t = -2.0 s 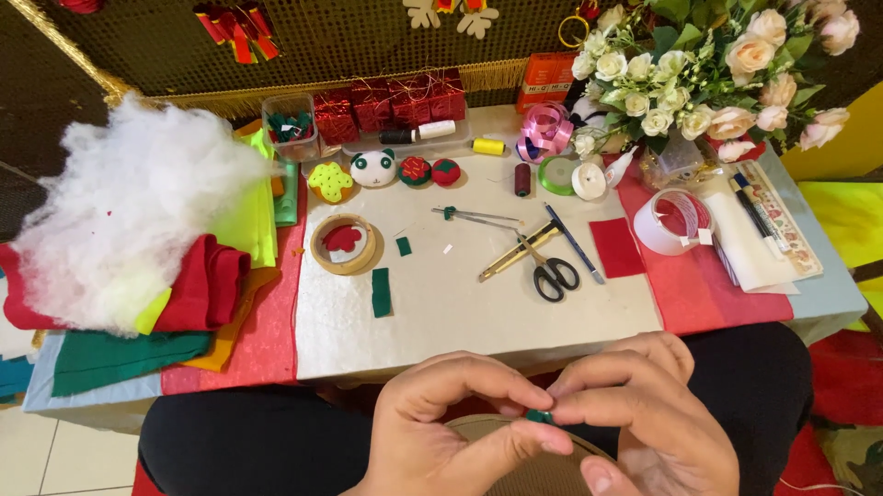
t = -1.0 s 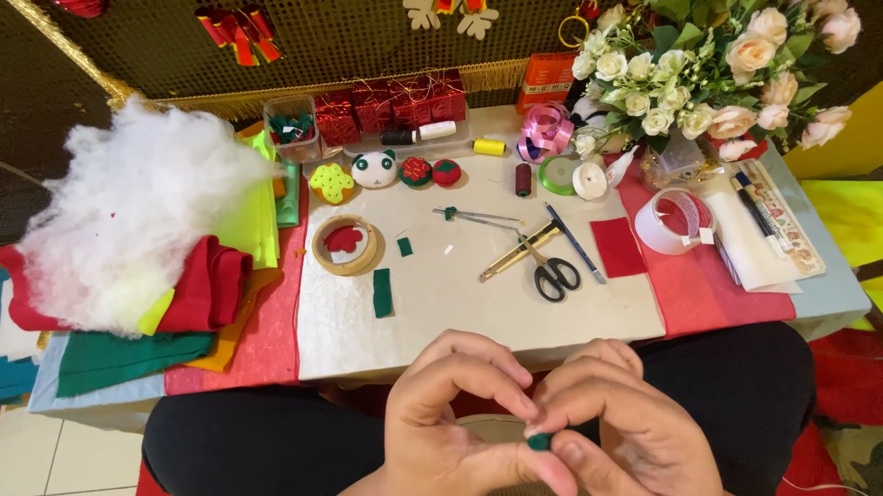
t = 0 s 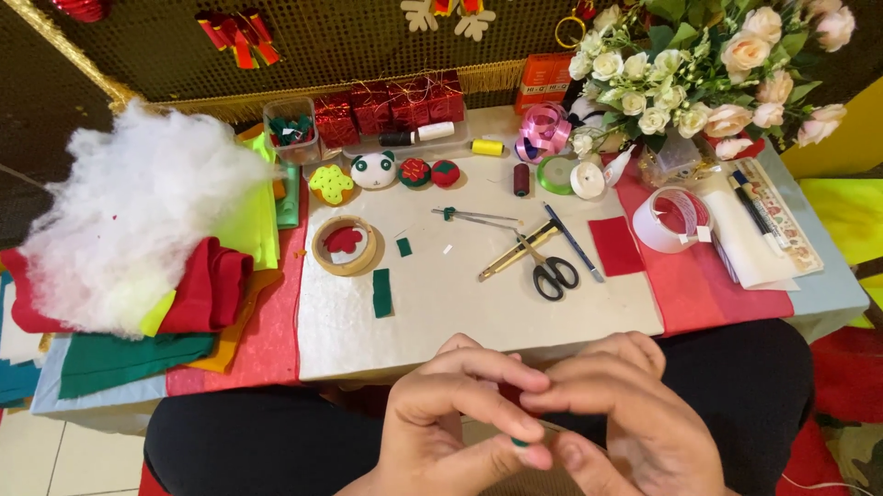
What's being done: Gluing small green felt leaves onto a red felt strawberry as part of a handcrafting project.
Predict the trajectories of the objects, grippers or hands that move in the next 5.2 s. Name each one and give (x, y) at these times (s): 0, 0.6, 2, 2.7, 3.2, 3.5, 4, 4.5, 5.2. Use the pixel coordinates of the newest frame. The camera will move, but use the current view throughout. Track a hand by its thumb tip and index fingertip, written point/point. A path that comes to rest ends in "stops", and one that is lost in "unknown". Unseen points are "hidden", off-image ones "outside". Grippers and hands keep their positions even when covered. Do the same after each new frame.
small rolled green felt stem: (520, 442) (512, 426) (541, 407) (539, 444) (547, 461) (548, 477) (530, 440) (492, 324) (506, 303)
left hand: (544, 450)/(530, 427) (538, 437)/(490, 348) (531, 409)/(466, 347) (539, 462)/(544, 412) outside/(539, 399) (530, 479)/(569, 458) (530, 423)/(538, 433) (492, 317)/(490, 313) (427, 265)/(438, 263)
right hand: (558, 442)/(534, 408) (575, 416)/(560, 381) (558, 410)/(544, 390) (546, 436)/(540, 440) (538, 477)/(540, 461) (540, 486)/(575, 472) (530, 444)/(541, 427) (495, 331)/(499, 331) (510, 305)/(505, 304)

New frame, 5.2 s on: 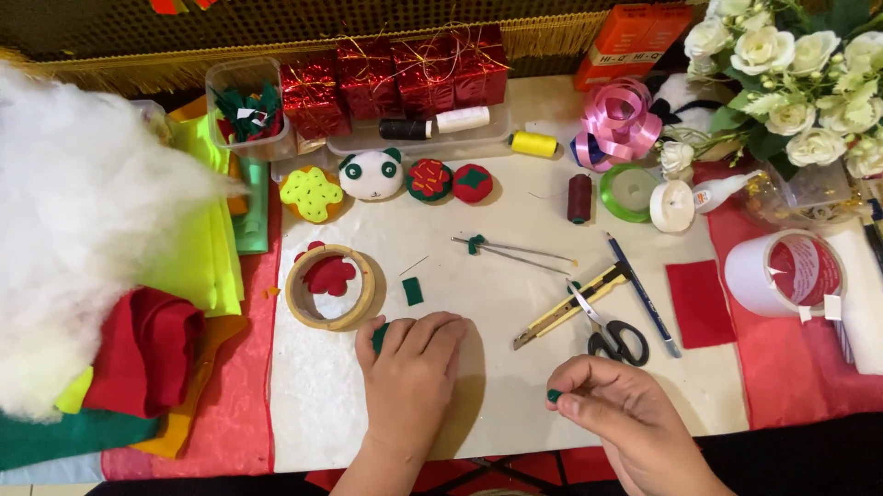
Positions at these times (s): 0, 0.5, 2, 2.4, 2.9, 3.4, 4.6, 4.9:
small rolled green felt stem: (555, 395) (562, 382) (531, 475) (484, 460) (481, 438) (530, 471) (500, 172) (477, 170)
left hand: (446, 326)/(461, 325) (321, 248)/(320, 238) (537, 483)/(532, 465) (481, 465)/(506, 388) (478, 442)/(469, 391) (531, 484)/(521, 410) outside outside/(574, 488)
right hand: (560, 400)/(553, 395) (570, 388)/(563, 381) (556, 473)/(528, 460) (812, 344)/(805, 295) (829, 323)/(834, 297) outside/(544, 475) (507, 174)/(510, 166) (481, 172)/(488, 162)

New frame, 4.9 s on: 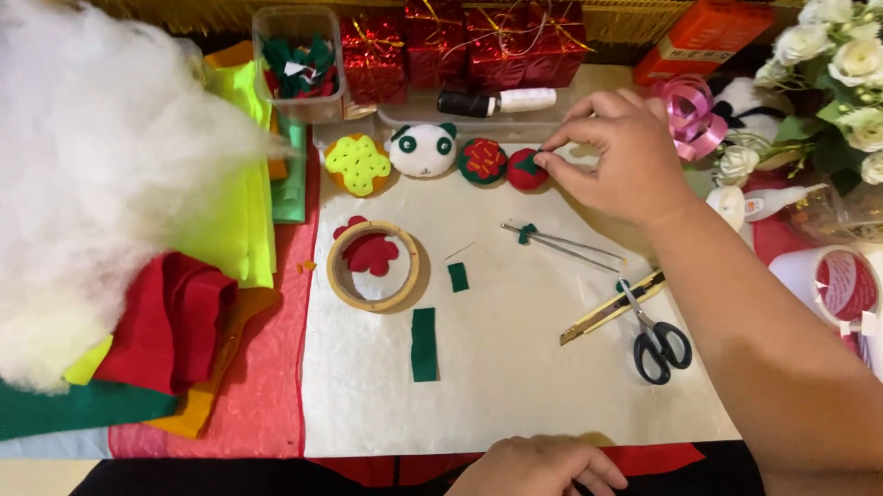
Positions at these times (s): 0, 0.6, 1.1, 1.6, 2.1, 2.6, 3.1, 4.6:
small rolled green felt stem: (535, 157) (536, 163) (540, 163) (558, 170) (633, 475) outside outside outside
red felt strawberry with green top: (526, 169) (526, 169) (527, 173) (534, 179) outside outside outside (508, 407)
left hand: outside/(623, 487) outside/(622, 488) outside/(622, 481) (533, 398)/(526, 345) outside/(505, 494) outside outside outside
right hand: (540, 159)/(547, 150) (532, 175)/(539, 153) (542, 166)/(535, 158) (516, 200)/(539, 176) (640, 491)/(582, 447) outside outside outside/(588, 470)

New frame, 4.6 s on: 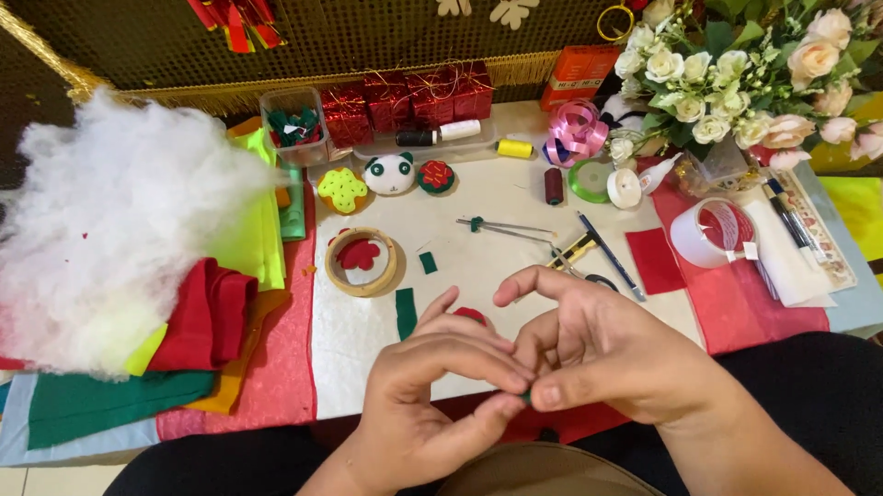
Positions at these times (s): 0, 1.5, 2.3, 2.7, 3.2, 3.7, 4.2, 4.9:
small rolled green felt stem: (527, 397) (478, 344) (490, 349) (496, 351) (495, 350) (498, 350) (504, 347) (510, 355)
black-handled scissors: (579, 274) (597, 290) (507, 370) (510, 368) (511, 371) (513, 370) (529, 366) (533, 266)
left hand: (518, 400)/(516, 387) (470, 347)/(467, 327) (481, 352)/(459, 340) (483, 358)/(454, 348) (486, 355)/(447, 350) (487, 358)/(447, 351) (495, 354)/(454, 343) (498, 351)/(476, 314)
right hand: (538, 396)/(500, 309) (602, 313)/(619, 295) (495, 468)/(544, 380) (495, 468)/(545, 389) (496, 457)/(547, 406) (501, 464)/(550, 407) (511, 426)/(564, 406) (557, 320)/(544, 301)

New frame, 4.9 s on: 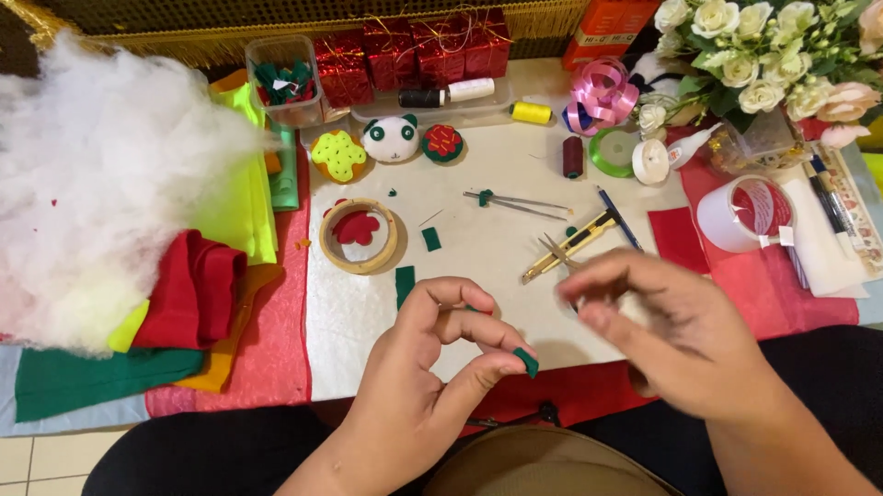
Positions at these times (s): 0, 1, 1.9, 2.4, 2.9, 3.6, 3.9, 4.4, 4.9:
small rolled green felt stem: (526, 361) (529, 337) (521, 338) (555, 287) (539, 324) (543, 337) (542, 336) (542, 338) (545, 344)
red felt strawberry with green top: (469, 306) (469, 306) (469, 306) (469, 306) (534, 356) (535, 377) (531, 379) (533, 381) (533, 386)
left hand: (512, 356)/(487, 310) (523, 355)/(486, 289) (519, 357)/(441, 298) (470, 350)/(471, 289) (540, 395)/(524, 324) (535, 409)/(525, 343) (531, 411)/(520, 346) (530, 408)/(520, 345) (533, 416)/(521, 352)
right hand: (577, 315)/(563, 293) (539, 346)/(530, 328) (535, 340)/(522, 324) (564, 294)/(560, 273) (545, 329)/(540, 311) (540, 350)/(543, 339) (556, 329)/(533, 310) (554, 335)/(533, 310) (555, 344)/(538, 328)

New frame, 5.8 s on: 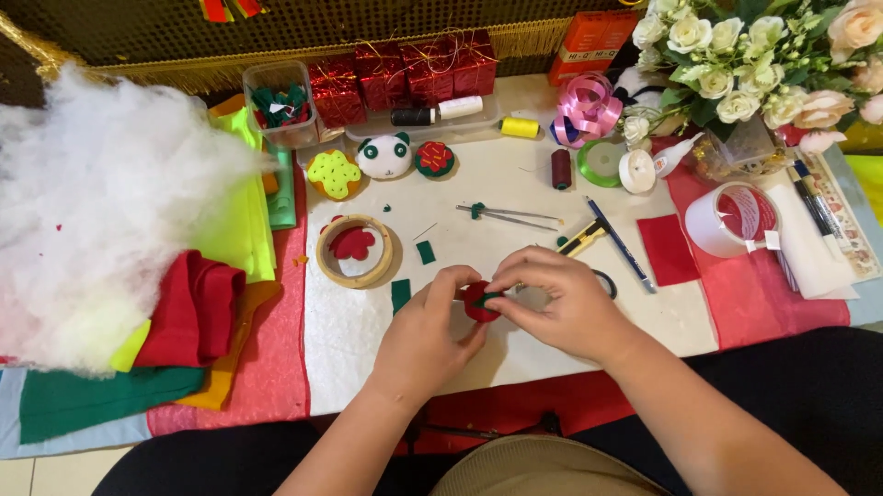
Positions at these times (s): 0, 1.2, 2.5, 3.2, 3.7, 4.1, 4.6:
small rolled green felt stem: (490, 298) (504, 336) (486, 352) (522, 379) (487, 375) (493, 377) (504, 393)
small white glue bottle: (673, 156) (673, 156) (608, 309) (664, 390) (621, 386) (641, 370) (662, 386)
left hand: (483, 329)/(475, 281) (507, 342)/(499, 326) (476, 356)/(480, 340) (519, 408)/(500, 373) (475, 377)/(472, 360) (481, 374)/(483, 355) (494, 395)/(486, 379)
right hand: (491, 303)/(488, 292) (513, 325)/(510, 341) (634, 320)/(588, 336) (540, 383)/(616, 394) (628, 421)/(597, 355) (625, 397)/(604, 330) (692, 389)/(658, 351)

